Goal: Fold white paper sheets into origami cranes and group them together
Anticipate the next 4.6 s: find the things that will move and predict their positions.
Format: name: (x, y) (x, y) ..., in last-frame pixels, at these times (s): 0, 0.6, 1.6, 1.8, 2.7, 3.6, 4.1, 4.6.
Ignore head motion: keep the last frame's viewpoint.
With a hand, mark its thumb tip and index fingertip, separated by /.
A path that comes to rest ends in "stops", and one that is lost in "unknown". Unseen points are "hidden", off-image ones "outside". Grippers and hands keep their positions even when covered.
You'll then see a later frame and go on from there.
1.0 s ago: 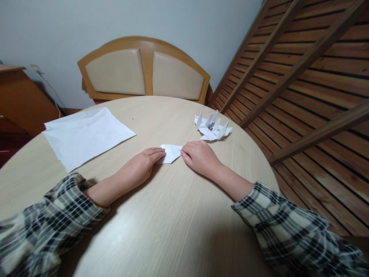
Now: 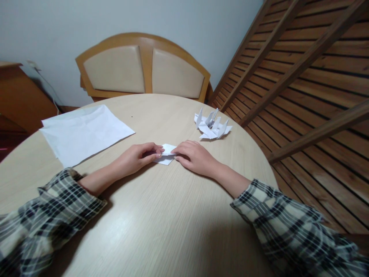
partly folded white origami paper: (166, 154) (166, 154) (160, 141) (158, 145) (164, 158) (168, 155) stops
left hand: (161, 156)/(162, 156) (161, 154)/(159, 158) (148, 136)/(147, 141) (152, 139)/(151, 141) (163, 157)/(164, 151) (155, 159)/(160, 155) (151, 155)/(159, 154) (146, 157)/(158, 154)
right hand: (176, 158)/(171, 156) (175, 152)/(174, 156) (179, 145)/(171, 141) (170, 154)/(163, 146) (180, 157)/(170, 160) (187, 152)/(178, 154) (187, 154)/(179, 155) (185, 154)/(174, 150)

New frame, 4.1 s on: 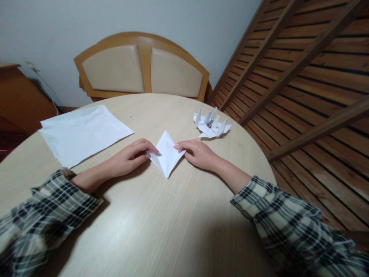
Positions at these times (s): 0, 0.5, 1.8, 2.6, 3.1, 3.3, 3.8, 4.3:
left hand: (150, 154)/(158, 154) (146, 156)/(158, 154) (150, 152)/(152, 151) (148, 139)/(153, 149) (150, 152)/(151, 154) (151, 149)/(149, 155) (155, 141)/(158, 149) (159, 151)/(162, 148)
right hand: (186, 153)/(178, 155) (185, 154)/(173, 150) (175, 156)/(171, 152) (179, 146)/(184, 154) (175, 150)/(180, 158) (173, 150)/(177, 158) (178, 146)/(179, 152) (172, 149)/(176, 157)

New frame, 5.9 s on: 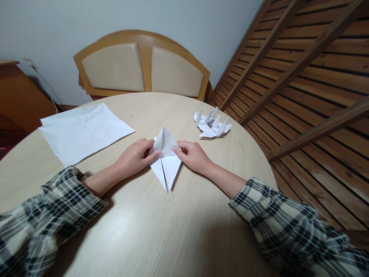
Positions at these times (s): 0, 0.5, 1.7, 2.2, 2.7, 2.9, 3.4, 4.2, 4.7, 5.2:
left hand: (161, 152)/(149, 156) (161, 153)/(153, 156) (158, 149)/(158, 151) (160, 150)/(160, 152) (160, 151)/(152, 157) (160, 154)/(158, 151) (153, 152)/(160, 153) (155, 156)/(165, 153) (165, 165)/(163, 152) (165, 166)/(164, 158)
right hand: (173, 149)/(176, 157) (175, 151)/(169, 147) (173, 149)/(166, 147) (167, 154)/(173, 158) (168, 158)/(171, 156) (171, 156)/(172, 154) (174, 153)/(174, 142) (176, 156)/(172, 157) (176, 159)/(174, 157) (170, 163)/(174, 160)

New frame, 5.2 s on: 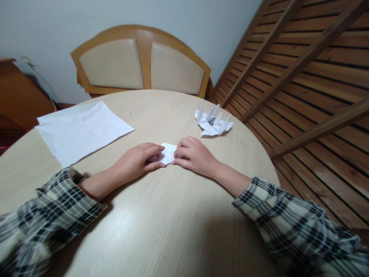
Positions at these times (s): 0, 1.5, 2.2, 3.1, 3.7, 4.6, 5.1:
left hand: (165, 165)/(164, 157) (156, 156)/(164, 155) (155, 157)/(166, 157) (163, 163)/(166, 158) (162, 161)/(160, 158) (158, 162)/(171, 154) (165, 163)/(171, 155)
right hand: (171, 162)/(175, 159) (178, 155)/(172, 156) (181, 156)/(174, 160) (185, 146)/(173, 147) (182, 154)/(171, 156) (172, 166)/(172, 165) (173, 160)/(173, 161)

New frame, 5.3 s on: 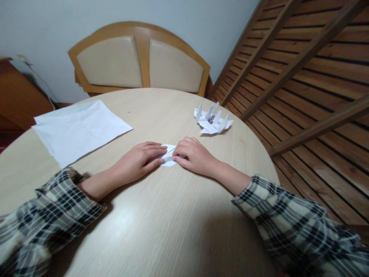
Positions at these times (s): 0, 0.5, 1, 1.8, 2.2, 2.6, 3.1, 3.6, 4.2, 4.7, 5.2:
partly folded white origami paper: (168, 155) (168, 156) (169, 156) (167, 154) (166, 151) (165, 148) (168, 161) (168, 158) (173, 158) (174, 158) (168, 156)
left hand: (164, 160)/(170, 154) (159, 159)/(170, 152) (157, 159)/(171, 153) (161, 162)/(168, 151) (160, 161)/(168, 151) (155, 152)/(163, 153) (168, 167)/(161, 169) (161, 149)/(153, 164) (163, 159)/(166, 158) (171, 170)/(165, 166) (166, 166)/(162, 162)
right hand: (171, 158)/(173, 159) (177, 155)/(174, 158) (181, 156)/(176, 160) (172, 162)/(175, 162) (170, 157)/(172, 157) (171, 155)/(170, 145) (173, 151)/(175, 155) (174, 147)/(178, 155) (176, 148)/(181, 150) (176, 149)/(181, 149) (174, 159)/(173, 158)

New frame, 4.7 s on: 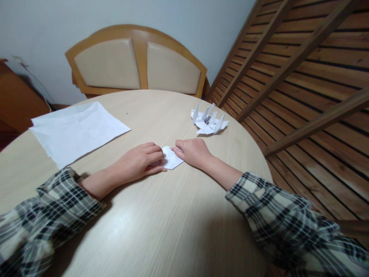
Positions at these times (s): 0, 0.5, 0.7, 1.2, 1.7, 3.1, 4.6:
partly folded white origami paper: (170, 158) (164, 155) (164, 155) (164, 154) (164, 153) (165, 154) (167, 155)
left hand: (167, 168)/(161, 165) (162, 165)/(159, 161) (160, 163)/(156, 162) (160, 161)/(157, 162) (160, 158)/(157, 158) (161, 159)/(162, 147) (163, 161)/(163, 159)
right hand: (172, 148)/(178, 148) (170, 158)/(169, 158) (170, 165)/(169, 161) (170, 163)/(170, 162) (170, 156)/(170, 158) (170, 148)/(168, 148) (167, 149)/(170, 149)

